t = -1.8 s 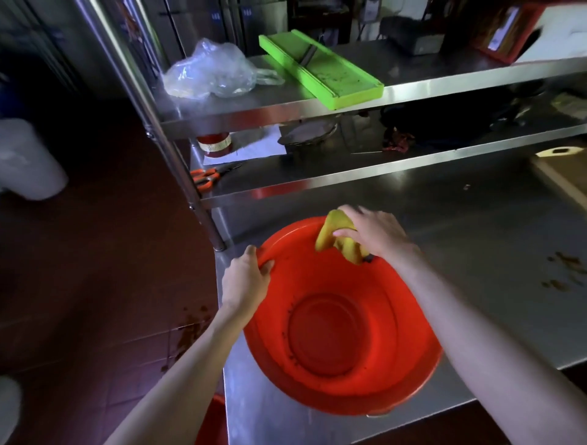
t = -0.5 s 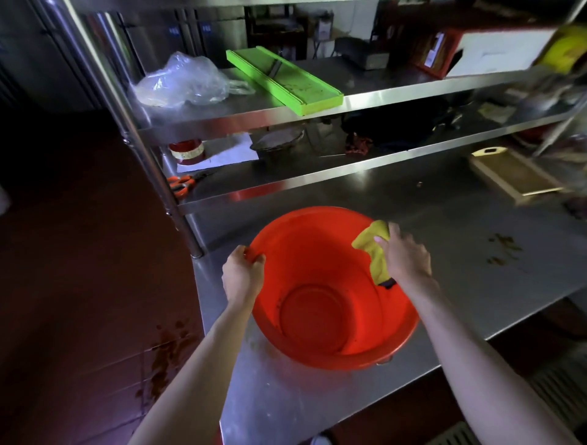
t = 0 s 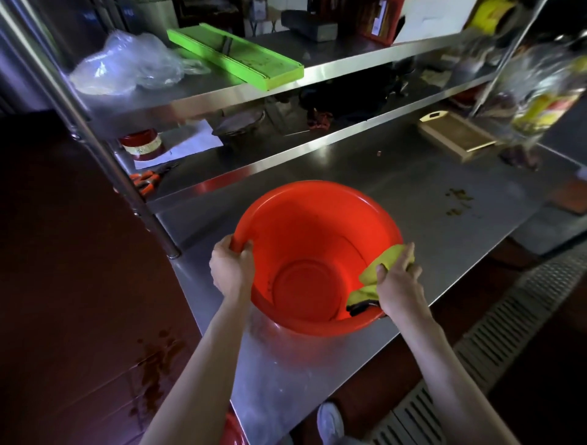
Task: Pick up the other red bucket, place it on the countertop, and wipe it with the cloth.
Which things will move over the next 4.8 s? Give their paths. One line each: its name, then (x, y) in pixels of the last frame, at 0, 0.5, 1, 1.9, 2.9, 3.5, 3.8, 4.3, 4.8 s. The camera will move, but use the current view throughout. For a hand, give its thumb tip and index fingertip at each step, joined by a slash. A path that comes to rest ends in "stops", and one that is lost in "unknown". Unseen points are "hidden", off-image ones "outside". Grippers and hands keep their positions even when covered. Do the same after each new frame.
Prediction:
red plastic bucket: (317, 259) (298, 255) (299, 265) (303, 243) (298, 241) (296, 237) (293, 238) (299, 235) (300, 244)
yellow cloth with black trim: (374, 280) (347, 229) (309, 205) (356, 232) (326, 285) (264, 280) (324, 288) (283, 284) (340, 304)
left hand: (246, 241)/(246, 245) (235, 225)/(201, 208) (241, 217)/(235, 204) (234, 220)/(231, 213) (229, 229)/(225, 215) (226, 227)/(224, 225) (226, 231)/(222, 229) (226, 233)/(225, 228) (230, 243)/(228, 235)
right hand: (383, 264)/(415, 243) (350, 217)/(352, 188) (303, 194)/(294, 170) (362, 223)/(378, 192) (332, 272)/(336, 274) (252, 276)/(267, 276) (321, 284)/(323, 269) (265, 287)/(278, 277) (340, 320)/(339, 291)

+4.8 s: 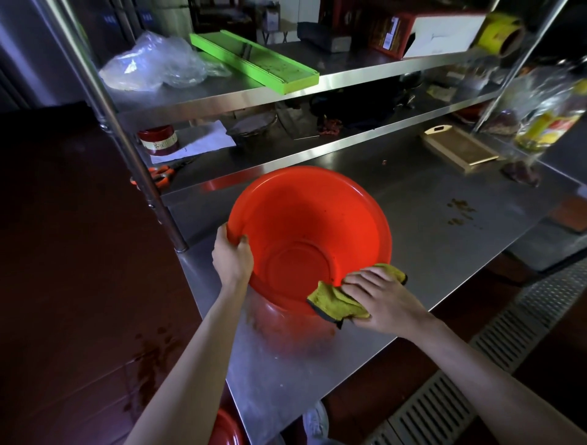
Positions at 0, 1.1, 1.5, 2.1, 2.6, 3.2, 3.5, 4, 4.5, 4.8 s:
red plastic bucket: (308, 240) (302, 255) (312, 261) (321, 256) (321, 260) (328, 259) (327, 262) (336, 246) stops
yellow cloth with black trim: (345, 299) (309, 333) (307, 339) (312, 350) (275, 304) (285, 315) (287, 321) (295, 312) (315, 312) (316, 314)
left hand: (241, 236)/(240, 228) (254, 200)/(268, 167) (266, 206)/(283, 172) (267, 208)/(282, 172) (254, 224)/(266, 185) (251, 242)/(251, 204) (247, 253)/(244, 213) (273, 277)/(273, 232) (260, 250)/(256, 205) (256, 245)/(251, 200)
right hand: (345, 314)/(344, 287) (306, 343)/(315, 329) (286, 317)/(295, 320) (310, 326)/(305, 331) (270, 292)/(268, 289) (274, 302)/(275, 299) (273, 306)/(277, 307) (284, 295)/(282, 286) (300, 320)/(290, 284) (299, 305)/(295, 299)

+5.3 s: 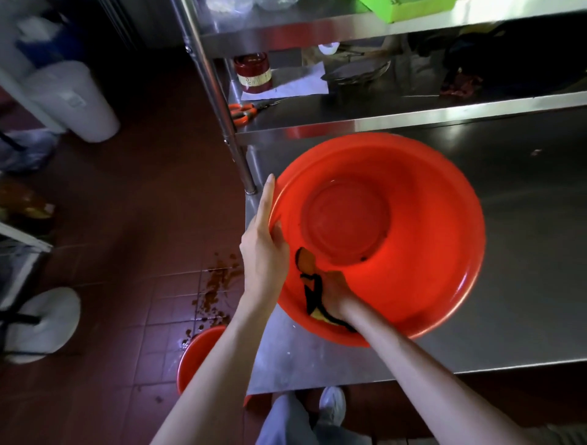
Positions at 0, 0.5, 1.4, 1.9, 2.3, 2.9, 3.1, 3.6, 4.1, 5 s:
red plastic bucket: (376, 239) (364, 245) (376, 251) (383, 255) (375, 248) (374, 256) (404, 276) (405, 268) (381, 244) (386, 254)
yellow cloth with black trim: (316, 290) (315, 271) (357, 314) (320, 274) (318, 316) (311, 315) (328, 318) (329, 301) (339, 311) (362, 314)
left hand: (273, 233)/(267, 179) (263, 254)/(244, 207) (305, 196)/(329, 139) (304, 203)/(332, 154) (288, 211)/(306, 158) (271, 241)/(268, 191) (296, 250)/(292, 203) (292, 261)/(283, 216) (300, 264)/(282, 243) (336, 182)/(343, 177)
right hand: (320, 290)/(309, 285) (315, 268)/(319, 273) (366, 360)/(345, 302) (306, 264)/(313, 263) (306, 308)/(305, 304) (296, 307)/(298, 308) (317, 302)/(319, 295) (325, 302)/(321, 289) (356, 345)/(327, 290) (359, 328)/(347, 305)

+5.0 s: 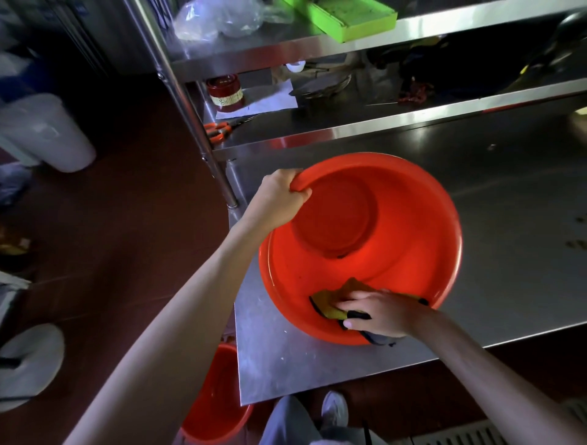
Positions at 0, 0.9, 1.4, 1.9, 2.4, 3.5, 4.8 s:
red plastic bucket: (360, 248) (349, 235) (358, 231) (349, 233) (345, 231) (345, 236) (337, 240)
yellow cloth with black trim: (347, 308) (340, 308) (323, 280) (311, 303) (305, 309) (318, 305) (302, 320)
left hand: (308, 186)/(313, 180) (282, 179)/(306, 128) (282, 185)/(307, 132) (270, 191)/(287, 140) (259, 205)/(267, 154) (258, 247)/(232, 199) (261, 200)/(276, 151)
right hand: (345, 322)/(332, 302) (332, 308)/(343, 308) (318, 268)/(313, 262) (305, 281)/(305, 278) (292, 296)/(289, 279) (329, 333)/(309, 292) (286, 298)/(285, 277)

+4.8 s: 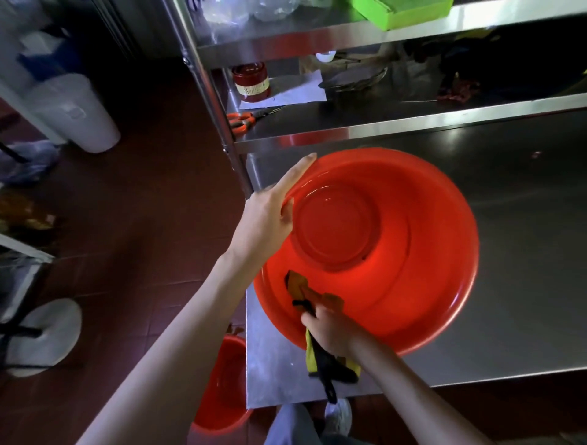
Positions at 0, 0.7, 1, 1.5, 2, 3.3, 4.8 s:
red plastic bucket: (365, 252) (359, 254) (368, 251) (365, 272) (364, 264) (370, 248) (349, 260)
yellow cloth with black trim: (317, 330) (316, 336) (348, 324) (330, 321) (315, 322) (348, 320) (305, 295)
left hand: (284, 202)/(305, 151) (268, 237)/(261, 191) (278, 251)/(253, 208) (299, 205)/(315, 167) (282, 209)/(285, 194) (281, 224)/(267, 160) (272, 205)/(269, 204)
right hand: (303, 306)/(303, 282) (300, 376)/(300, 305) (372, 359)/(328, 310) (313, 317)/(312, 300) (311, 318)/(309, 302) (374, 353)/(332, 308) (290, 281)/(293, 273)

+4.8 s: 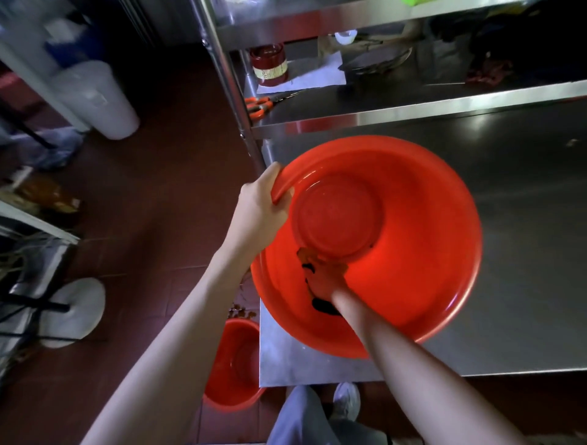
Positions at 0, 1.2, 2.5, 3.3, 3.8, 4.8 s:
red plastic bucket: (366, 246) (387, 254) (414, 253) (409, 244) (381, 233) (380, 240)
yellow cloth with black trim: (318, 281) (359, 305) (383, 286) (349, 277) (340, 319) (359, 306)
left hand: (289, 189)/(287, 187) (335, 180)/(356, 140) (338, 181)/(381, 126) (326, 180)/(358, 125) (283, 207)/(286, 154) (290, 227)/(255, 176)
right hand: (304, 267)/(307, 259) (334, 306)/(332, 279) (364, 319)/(364, 277) (342, 265)/(337, 261) (326, 306)/(320, 285) (384, 331)/(336, 295)

